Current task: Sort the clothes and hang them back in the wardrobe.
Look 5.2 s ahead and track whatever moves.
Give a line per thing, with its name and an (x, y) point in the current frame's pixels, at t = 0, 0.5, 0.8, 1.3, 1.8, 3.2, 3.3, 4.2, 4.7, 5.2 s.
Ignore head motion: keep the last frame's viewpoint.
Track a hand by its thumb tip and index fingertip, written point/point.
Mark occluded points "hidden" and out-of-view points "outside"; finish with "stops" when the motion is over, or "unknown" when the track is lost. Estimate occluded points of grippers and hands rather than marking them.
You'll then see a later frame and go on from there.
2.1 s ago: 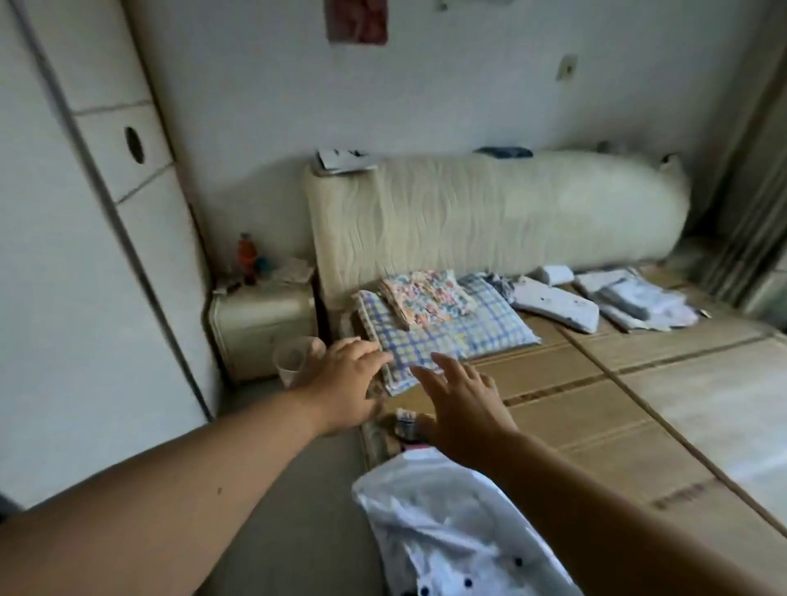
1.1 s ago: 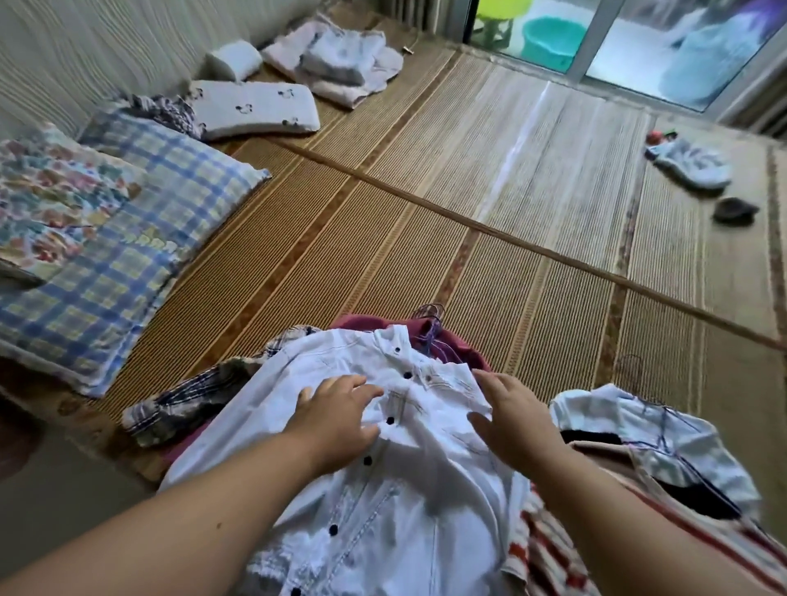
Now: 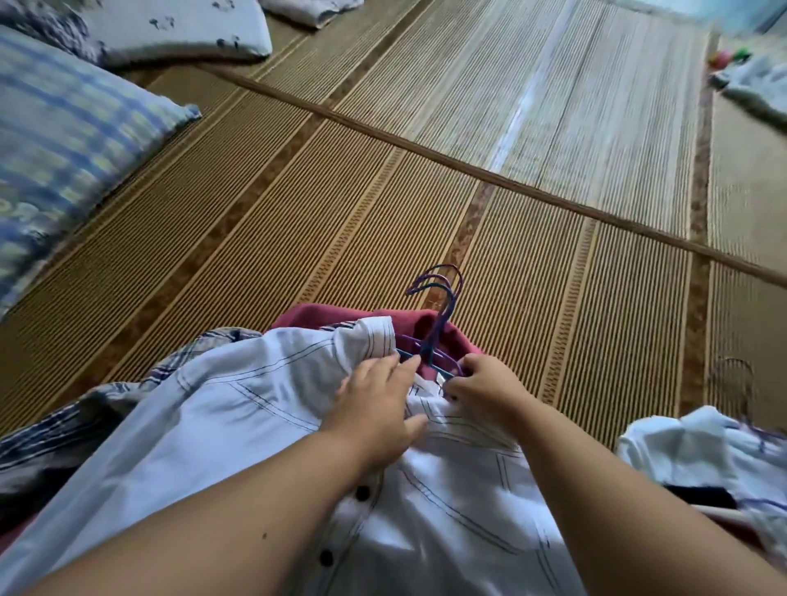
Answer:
bunch of white, plaid and pink shirts on hangers: (393, 485) (338, 536) outside hidden hidden hidden hidden hidden hidden hidden
left hand: (428, 407)/(415, 344) (451, 323)/(452, 293) unknown
right hand: (447, 391)/(445, 386) (370, 521)/(413, 483) unknown

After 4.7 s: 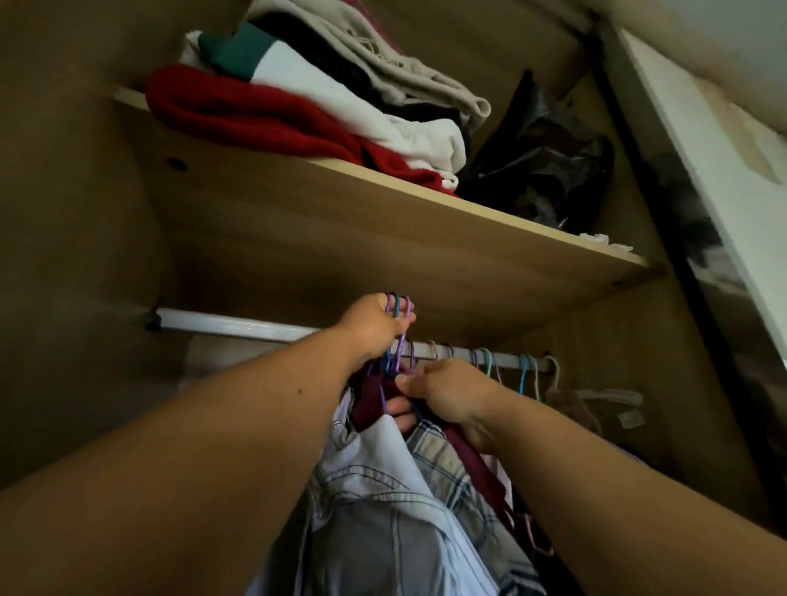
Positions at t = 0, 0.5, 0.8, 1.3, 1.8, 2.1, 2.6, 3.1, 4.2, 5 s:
bunch of white, plaid and pink shirts on hangers: (400, 516) (397, 440) (393, 456) (408, 489) hidden hidden hidden hidden hidden hidden
left hand: (408, 320)/(410, 310) (394, 348)/(380, 344) (383, 364)/(357, 349) (374, 367)/(367, 324) (410, 372)/(401, 324) (574, 419)/(567, 355) unknown
right hand: (395, 380)/(388, 394) (386, 375)/(381, 392) (393, 397)/(387, 400) (390, 404)/(414, 413) (427, 398)/(436, 360) (567, 454)/(566, 383) unknown

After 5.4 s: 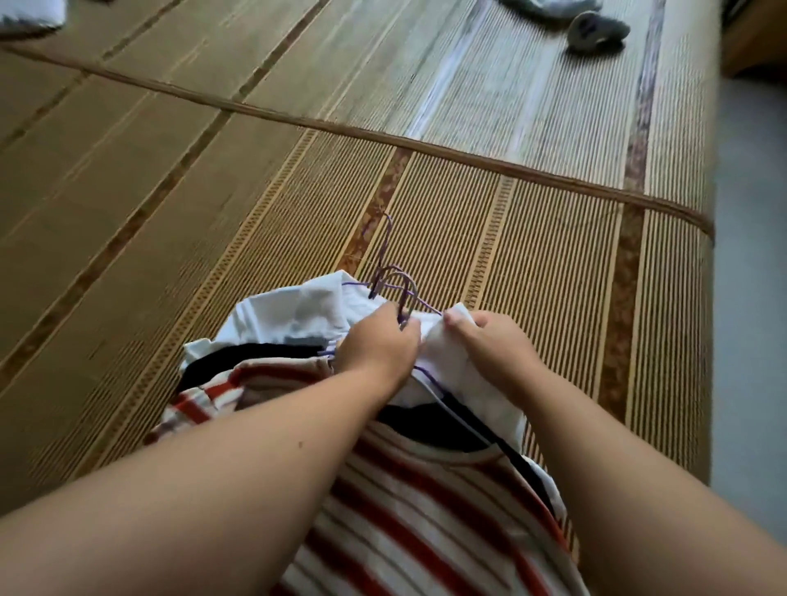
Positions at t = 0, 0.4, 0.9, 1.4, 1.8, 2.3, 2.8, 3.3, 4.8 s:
bunch of red-striped, black and white tops on hangers: (406, 479) (227, 586) hidden hidden hidden hidden hidden hidden hidden
left hand: (413, 313)/(406, 325) (231, 302)/(260, 297) unknown
right hand: (447, 308)/(449, 342) (395, 352)/(375, 357) unknown

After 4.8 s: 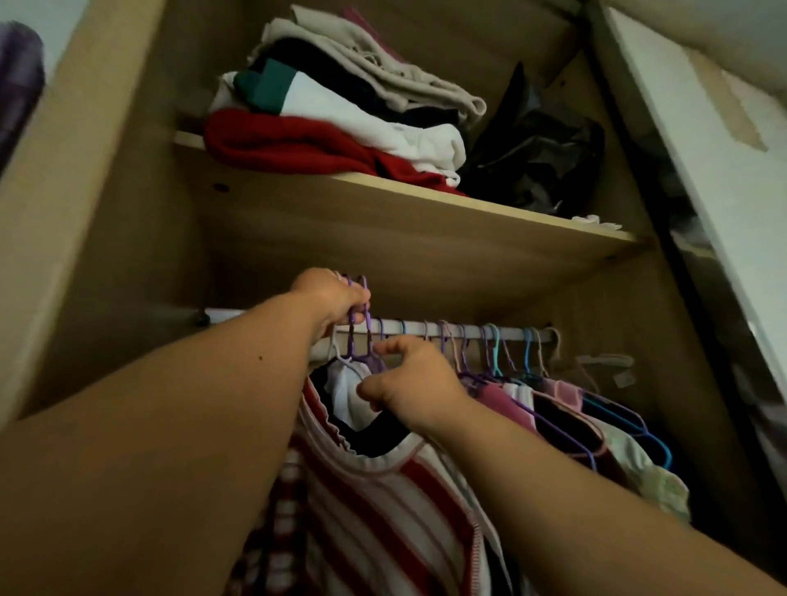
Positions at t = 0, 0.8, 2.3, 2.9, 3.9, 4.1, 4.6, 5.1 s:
bunch of red-striped, black and white tops on hangers: (375, 504) (328, 462) (375, 566) (375, 566) (375, 566) (375, 566) (375, 566) hidden
white sliding wardrobe door: (726, 246) (726, 246) (726, 246) outside outside outside (721, 351) (587, 355)
left hand: (363, 295)/(366, 298) (324, 328)/(314, 322) (740, 484)/(701, 376) outside/(747, 490) outside/(653, 501) outside/(609, 473) outside/(475, 481) outside
right hand: (359, 389)/(365, 352) (335, 373)/(334, 371) (745, 442)/(712, 357) (773, 444)/(770, 359) (675, 470)/(676, 361) (632, 491)/(627, 364) (477, 553)/(460, 424) outside/(288, 492)

